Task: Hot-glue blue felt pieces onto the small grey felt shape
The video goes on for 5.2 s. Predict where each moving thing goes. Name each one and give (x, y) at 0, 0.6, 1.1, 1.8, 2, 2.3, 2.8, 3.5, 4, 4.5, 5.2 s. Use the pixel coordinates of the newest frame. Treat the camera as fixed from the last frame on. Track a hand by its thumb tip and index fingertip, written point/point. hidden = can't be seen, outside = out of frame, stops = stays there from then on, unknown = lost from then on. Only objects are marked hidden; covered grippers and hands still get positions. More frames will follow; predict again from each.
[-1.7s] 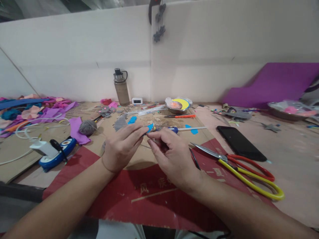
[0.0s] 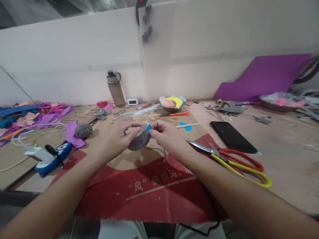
grey felt shape with blue felt piece: (140, 139) (146, 137) (141, 131) (142, 130) (142, 130) (144, 130) (143, 132) (143, 133) (141, 132) (139, 133) (139, 133)
left hand: (140, 128)/(141, 130) (152, 131)/(152, 134) (146, 122)/(145, 126) (142, 123)/(141, 125) (142, 124)/(142, 125) (144, 124)/(144, 126) (146, 125)/(144, 126) (144, 124)/(145, 124) (144, 123)/(143, 127) (141, 123)/(140, 124) (140, 123)/(139, 124)
right hand: (149, 131)/(151, 132) (153, 128)/(153, 129) (152, 123)/(153, 126) (150, 125)/(150, 128) (150, 123)/(151, 128) (149, 125)/(151, 125) (150, 126)/(151, 129) (151, 128)/(149, 128) (152, 123)/(151, 129) (151, 126)/(148, 127) (149, 128)/(144, 127)

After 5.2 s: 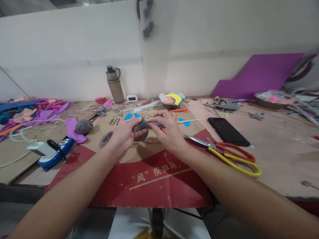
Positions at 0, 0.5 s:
left hand: (142, 119)/(141, 119) (148, 119)/(147, 121)

